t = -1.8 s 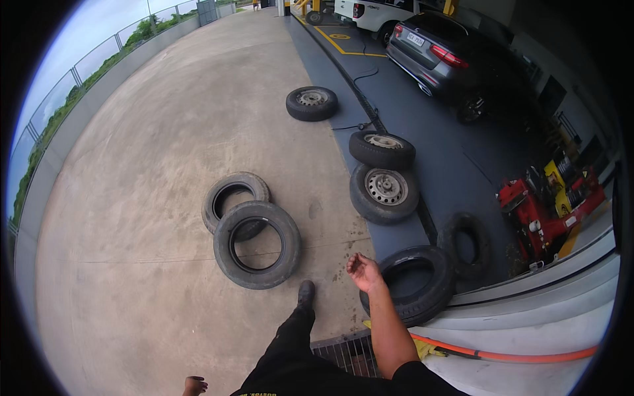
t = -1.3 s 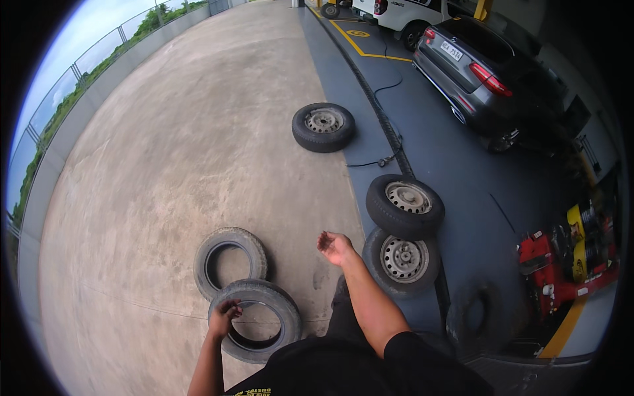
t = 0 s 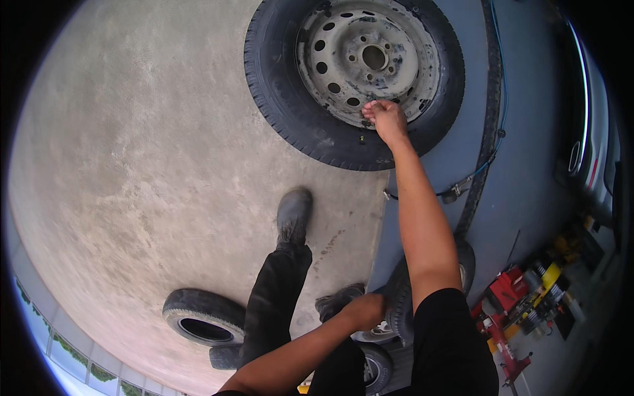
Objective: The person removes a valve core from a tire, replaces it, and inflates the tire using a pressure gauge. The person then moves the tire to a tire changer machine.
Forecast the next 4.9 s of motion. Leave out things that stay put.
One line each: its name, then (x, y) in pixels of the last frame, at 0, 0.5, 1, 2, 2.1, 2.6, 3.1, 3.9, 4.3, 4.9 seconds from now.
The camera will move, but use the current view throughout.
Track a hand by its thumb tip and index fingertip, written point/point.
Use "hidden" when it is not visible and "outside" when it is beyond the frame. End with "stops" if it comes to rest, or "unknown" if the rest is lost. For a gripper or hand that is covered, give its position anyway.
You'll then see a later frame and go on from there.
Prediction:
left hand: (384, 311)/(386, 310) (390, 305)/(387, 304) (387, 302)/(386, 298) (341, 300)/(335, 301) (346, 300)/(341, 301) (349, 299)/(344, 300) stops
right hand: (371, 100)/(363, 107) (367, 117)/(364, 116) (392, 126)/(380, 126) (446, 319)/(443, 315) (453, 309)/(450, 304) (455, 290)/(453, 285) (453, 293)/(451, 288) (449, 300)/(454, 291) (443, 301)/(450, 290) (444, 301)/(451, 290)

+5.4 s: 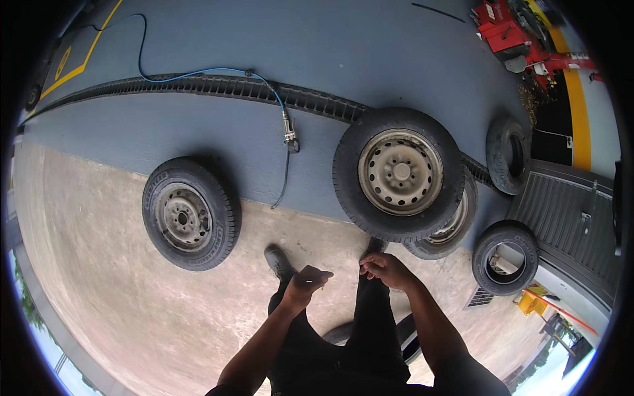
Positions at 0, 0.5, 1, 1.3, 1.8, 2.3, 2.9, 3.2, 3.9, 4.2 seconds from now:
black tire on beige steel rim with center cap: (398, 174) (398, 174) (398, 174) (398, 174) (398, 174) (398, 174) (396, 195) (354, 239) (261, 235) (261, 235)
small metal valve core tool: (323, 285) (316, 171) outside (424, 21) (361, 83) (383, 135) (367, 156) (361, 177) (224, 174) (220, 170)
left hand: (324, 279)/(328, 276) (309, 165)/(314, 160) outside outside/(427, 1) (465, 88)/(458, 83) (449, 158)/(442, 151) (469, 193)/(459, 186) (369, 287)/(386, 282) (197, 263)/(193, 263) (206, 262)/(196, 266)
right hand: (365, 262)/(360, 262) (329, 166)/(314, 185) outside (428, 17)/(409, 16) (366, 93)/(361, 81) (385, 138)/(382, 130) (369, 153)/(367, 155) (359, 181)/(364, 178) (222, 176)/(226, 179) (218, 171)/(224, 174)

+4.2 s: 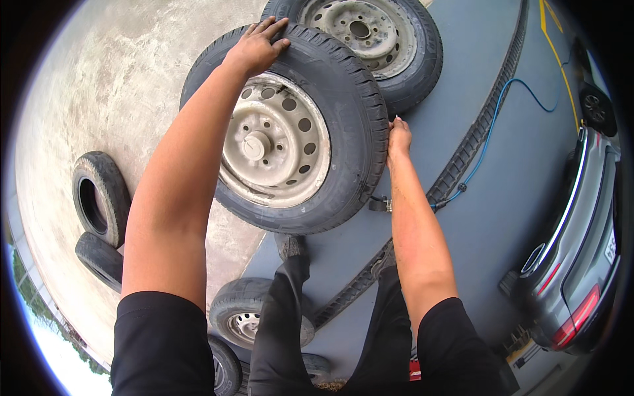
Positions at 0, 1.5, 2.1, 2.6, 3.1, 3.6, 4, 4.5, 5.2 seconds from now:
black tire on beige steel rim with center cap: (282, 129) (238, 133) (280, 115) (277, 124) (277, 130) (280, 129) (291, 127) stops
small metal valve core tool: (396, 118) (302, 225) (387, 65) (332, 57) (339, 58) (399, 51) (291, 68) (277, 84) (274, 84)
left hand: (285, 39)/(284, 17) (295, 235)/(304, 222) (355, 128)/(367, 153) (349, 141)/(361, 162) (355, 139)/(366, 160) (371, 110)/(380, 135) (410, 194)/(407, 189) (397, 201)/(392, 194) (407, 192)/(403, 186)
right hand: (397, 117)/(387, 118) (301, 220)/(302, 226) (391, 61)/(389, 64) (334, 53)/(334, 55) (344, 58)/(339, 55) (400, 49)/(401, 52) (292, 69)/(293, 61) (274, 83)/(270, 79) (275, 86)/(269, 84)

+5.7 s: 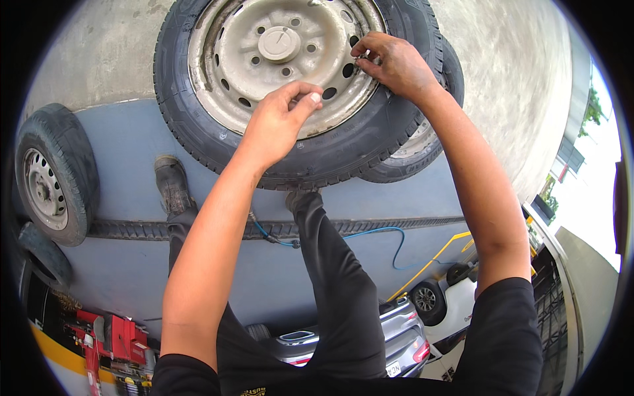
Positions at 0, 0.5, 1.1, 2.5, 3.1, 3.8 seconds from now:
small metal valve core tool: (361, 56) (358, 54) (343, 57) (354, 53) (357, 52) (351, 55)
left hand: (317, 99)/(316, 97) (344, 51)/(330, 54) (336, 51)/(337, 62) (355, 56)/(338, 56) (354, 57)/(336, 52) (352, 54)/(336, 60)
right hand: (359, 62)/(356, 53) (374, 69)/(371, 52) (367, 69)/(370, 56) (354, 62)/(357, 60) (358, 59)/(359, 56) (358, 59)/(358, 59)

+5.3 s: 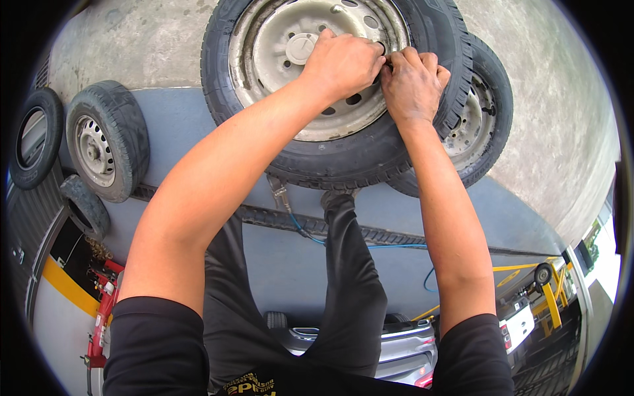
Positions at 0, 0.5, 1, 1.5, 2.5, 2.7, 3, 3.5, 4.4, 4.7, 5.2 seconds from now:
black tire on beige steel rim with center cap: (330, 67) (331, 69) (331, 68) (331, 67) (294, 44) stops
small metal valve core tool: (385, 59) (384, 59) (385, 59) (385, 58) (196, 323) (157, 376) outside (139, 381) hidden hidden hidden
tiny valve core: hidden hidden hidden hidden hidden (159, 382) outside (123, 385) (127, 302) (131, 293) (133, 291)
left hand: (381, 62)/(365, 60) (379, 60)/(367, 57) (378, 63)/(366, 58) (385, 59)/(370, 55) (181, 317)/(185, 320) (149, 375)/(163, 376) outside (141, 383)/(141, 382) (142, 307)/(143, 305) (136, 298)/(138, 297) (138, 294)/(136, 294)
right hand: (387, 64)/(392, 64) (387, 65)/(391, 63) (387, 65)/(391, 63) (387, 64)/(390, 62) (232, 321)/(237, 313) (160, 389)/(160, 375) outside (122, 386)/(123, 384) (126, 303)/(128, 300) (130, 294)/(131, 291) (132, 292)/(134, 290)

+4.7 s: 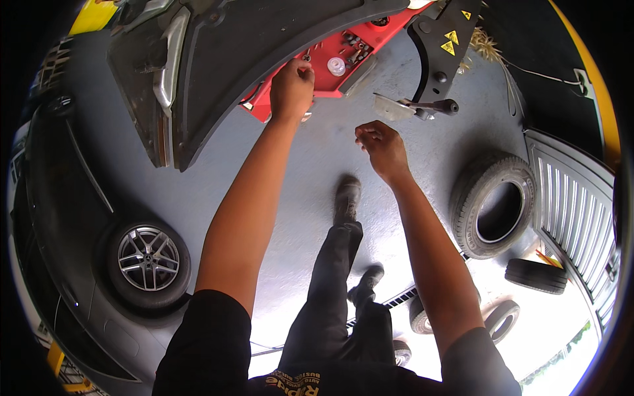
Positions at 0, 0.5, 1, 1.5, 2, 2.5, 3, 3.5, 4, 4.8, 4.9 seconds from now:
small metal valve core tool: hidden hidden hidden hidden (295, 106) (357, 212) (387, 376) outside outside outside outside
tiny valve core: (359, 138) (348, 118) hidden hidden hidden hidden hidden hidden hidden hidden hidden
tiny silver valve core: hidden hidden hidden hidden (321, 94) (375, 204) (434, 375) outside outside outside outside
left hand: (311, 70)/(307, 69) (307, 54)/(310, 41) (303, 56)/(302, 45) (311, 50)/(304, 45) (320, 98)/(316, 95) (374, 205)/(373, 203) (437, 374)/(436, 373) outside outside outside outside
right hand: (360, 133)/(358, 134) (349, 113)/(348, 116) (331, 97)/(331, 101) (329, 88)/(330, 91) (335, 84)/(333, 84) (371, 240)/(374, 228) (417, 383)/(424, 379) outside outside stops

